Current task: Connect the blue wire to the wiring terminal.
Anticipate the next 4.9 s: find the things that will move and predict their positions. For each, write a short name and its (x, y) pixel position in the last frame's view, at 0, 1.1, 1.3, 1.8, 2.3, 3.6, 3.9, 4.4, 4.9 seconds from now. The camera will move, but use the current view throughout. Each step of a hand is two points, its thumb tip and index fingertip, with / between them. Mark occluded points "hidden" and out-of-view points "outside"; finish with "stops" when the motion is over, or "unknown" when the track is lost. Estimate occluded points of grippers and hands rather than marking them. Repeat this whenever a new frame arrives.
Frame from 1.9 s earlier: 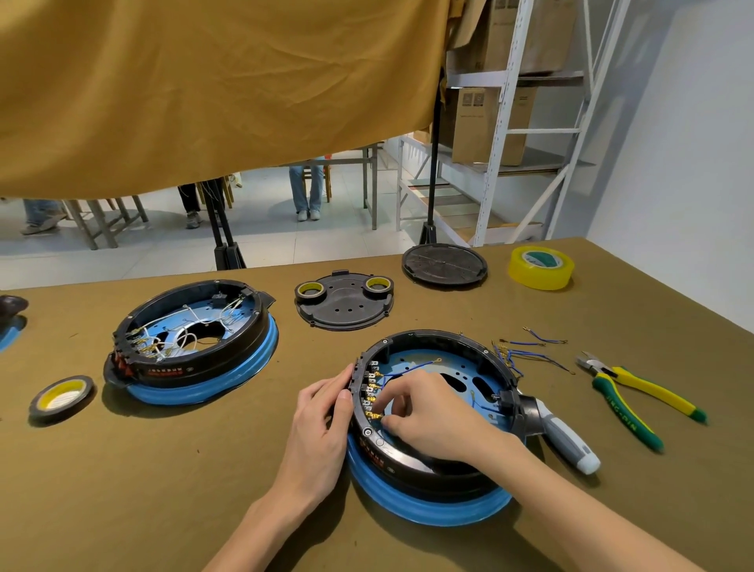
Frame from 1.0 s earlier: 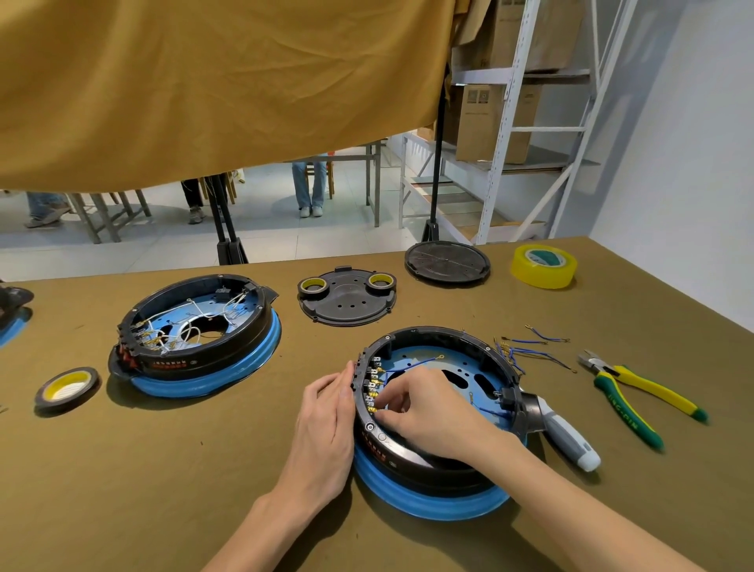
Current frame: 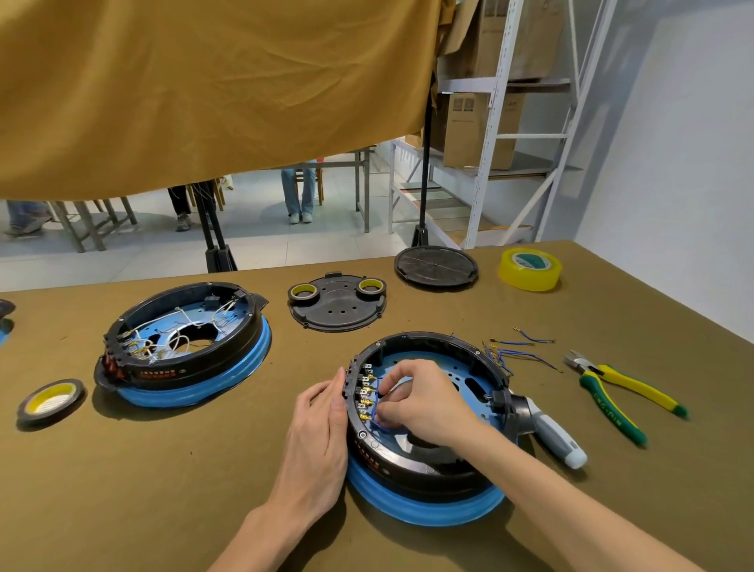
long blue wire: (396, 384) (393, 423) (393, 425) (390, 427) (387, 432) (482, 432) (480, 417) (478, 392) (487, 414)
left hand: (336, 395)/(339, 365) (336, 394)/(341, 365) (337, 393)/(341, 366) (339, 391)/(343, 366) (337, 394)/(345, 358) (462, 402)/(466, 384) (489, 440)/(485, 429) (480, 396)/(487, 388) (506, 421)/(501, 408)
right hand: (381, 411)/(385, 397) (378, 404)/(379, 391) (379, 402)/(384, 389) (385, 392)/(388, 375) (391, 384)/(378, 364) (489, 341)/(472, 347) (487, 343)/(472, 356) (485, 342)/(472, 357) (485, 343)/(475, 363)

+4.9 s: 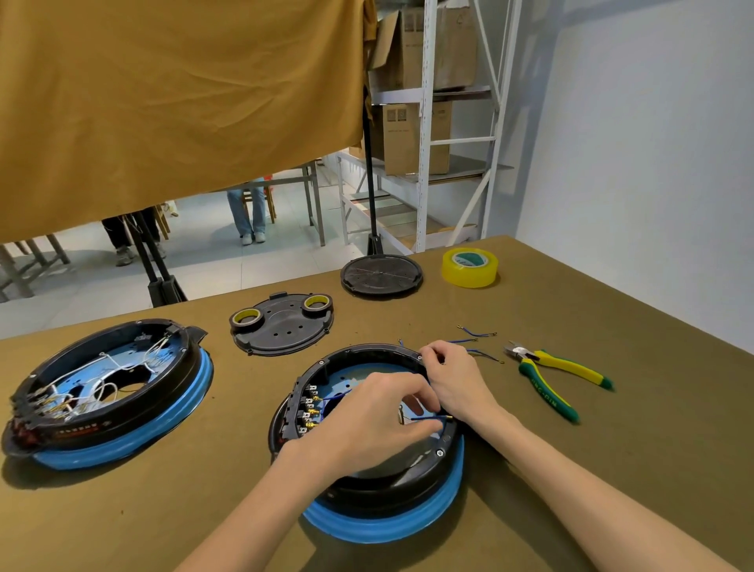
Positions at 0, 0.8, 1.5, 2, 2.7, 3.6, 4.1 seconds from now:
long blue wire: (425, 418) (425, 406) (426, 407) (421, 410) (385, 445) stops
short blue wire: hidden hidden hidden hidden (451, 346) (400, 323) (339, 361)
left hand: (443, 421)/(438, 410) (422, 397)/(427, 404) (431, 402)/(431, 415) (422, 386)/(418, 394) (330, 386)/(346, 374) (338, 370)/(343, 356) (328, 356)/(333, 353)
right hand: (425, 346)/(417, 367) (425, 346)/(431, 372) (425, 344)/(423, 367) (424, 345)/(425, 372) (464, 342)/(460, 345) (416, 330)/(409, 332) (353, 358)/(348, 367)

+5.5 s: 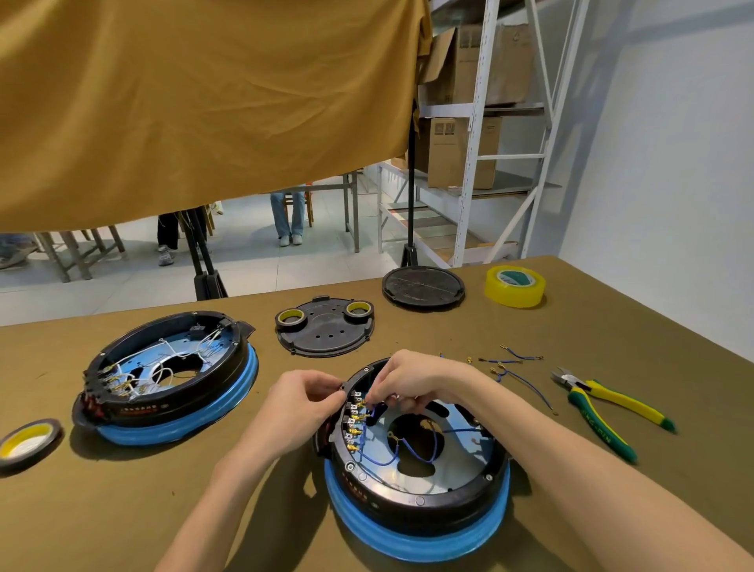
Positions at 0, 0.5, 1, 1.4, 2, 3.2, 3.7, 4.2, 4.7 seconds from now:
left hand: (343, 387)/(342, 373) (344, 386)/(329, 356) (345, 389)/(338, 368) (343, 390)/(340, 372) (343, 391)/(340, 374) (343, 391)/(338, 374) (345, 393)/(343, 375) (345, 395)/(350, 393) (348, 406)/(346, 423)
right hand: (369, 398)/(371, 406) (366, 396)/(371, 404) (365, 399)/(372, 405) (365, 398)/(372, 405) (365, 398)/(371, 405) (370, 391)/(370, 389) (359, 414)/(357, 408) stops

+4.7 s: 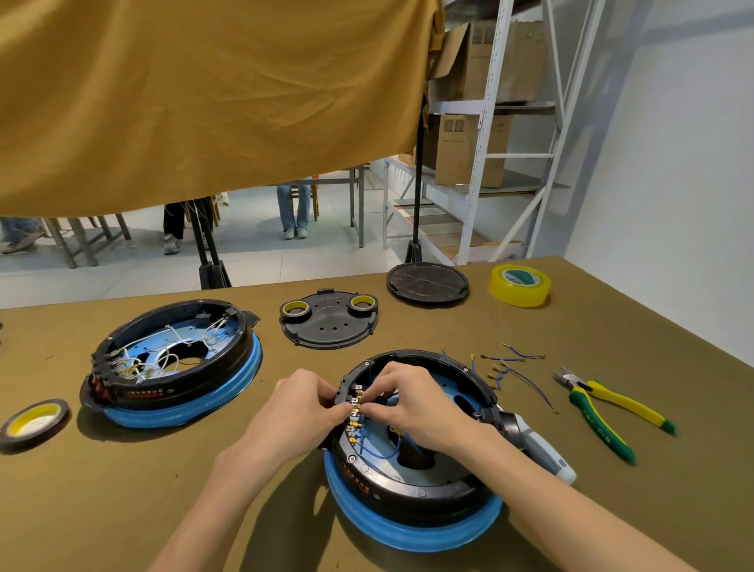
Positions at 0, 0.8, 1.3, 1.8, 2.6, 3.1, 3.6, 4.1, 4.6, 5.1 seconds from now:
short blue wire: (366, 403) (362, 404) (361, 401) (361, 400) (367, 398) (360, 398) (369, 393) (379, 393) (393, 403) (415, 400)
left hand: (351, 396)/(348, 413) (351, 398)/(353, 413) (350, 399)/(351, 416) (349, 400)/(349, 419) (347, 397)/(343, 369) (347, 398)/(349, 381) (373, 391)/(348, 398) (371, 388)/(352, 398) (367, 389)/(349, 402) (390, 389)/(389, 357)
right hand: (357, 404)/(355, 400) (358, 404)/(355, 403) (355, 401)/(356, 402) (353, 401)/(355, 403) (363, 385)/(360, 389) (363, 389)/(360, 391) (379, 388)/(373, 394) (380, 387)/(372, 388) (401, 393)/(392, 392) (417, 391)/(408, 378)

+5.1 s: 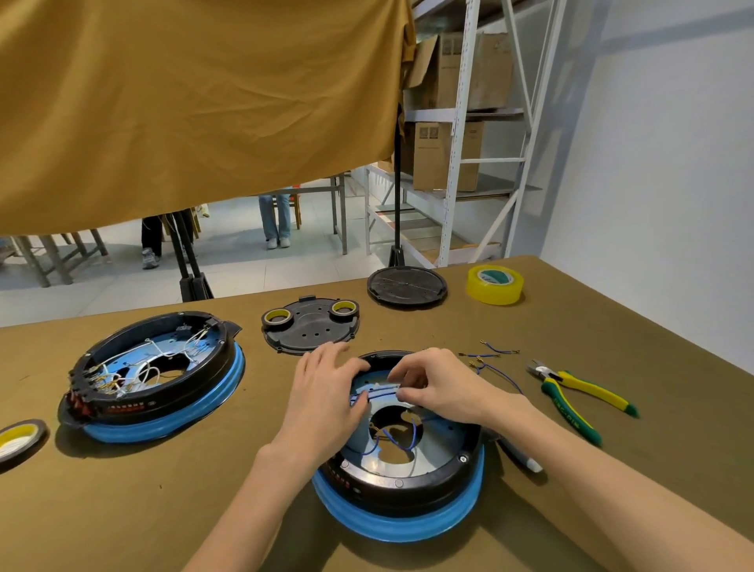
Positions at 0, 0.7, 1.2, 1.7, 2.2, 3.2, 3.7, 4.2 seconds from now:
round black and blue housing with terminals: (398, 446) (398, 444) (399, 443) (398, 443) (398, 444) (376, 444) stops
short blue wire: (481, 355) (481, 355) (481, 355) (481, 355) (465, 355) (442, 340) (365, 355) (343, 395)
left hand: (369, 389)/(367, 358) (368, 387)/(362, 382) (377, 379)/(374, 357) (370, 376)/(366, 356) (369, 377)/(366, 361) (350, 377)/(346, 361) (356, 342)/(361, 338) (339, 378)/(347, 378)
right hand: (395, 390)/(386, 377) (399, 395)/(394, 373) (477, 361)/(466, 359) (465, 367)/(465, 368) (461, 359)/(464, 359) (447, 345)/(448, 354) (376, 358)/(376, 357) (355, 385)/(356, 391)

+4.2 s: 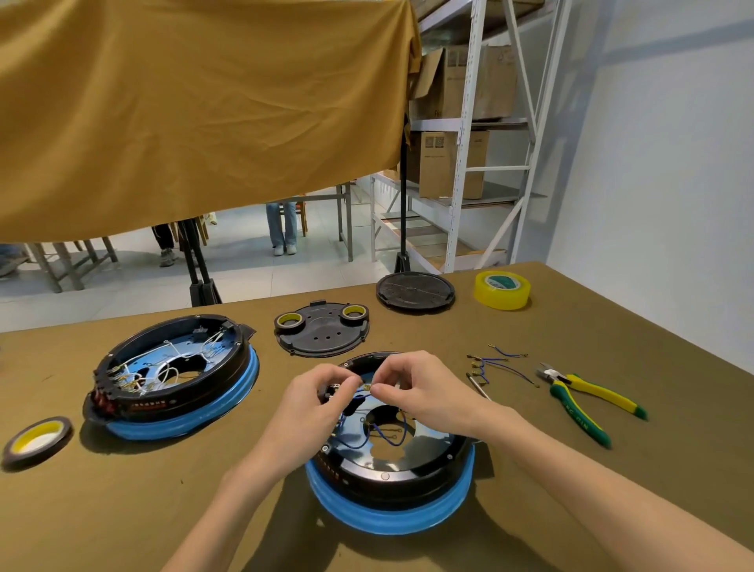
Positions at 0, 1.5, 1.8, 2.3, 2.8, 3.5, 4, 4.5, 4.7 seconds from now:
short blue wire: (364, 390) (353, 410) (354, 412) (354, 418) stops
left hand: (355, 377)/(363, 377) (330, 392)/(335, 371) stops
right hand: (371, 384)/(372, 390) (352, 407)/(350, 408) stops

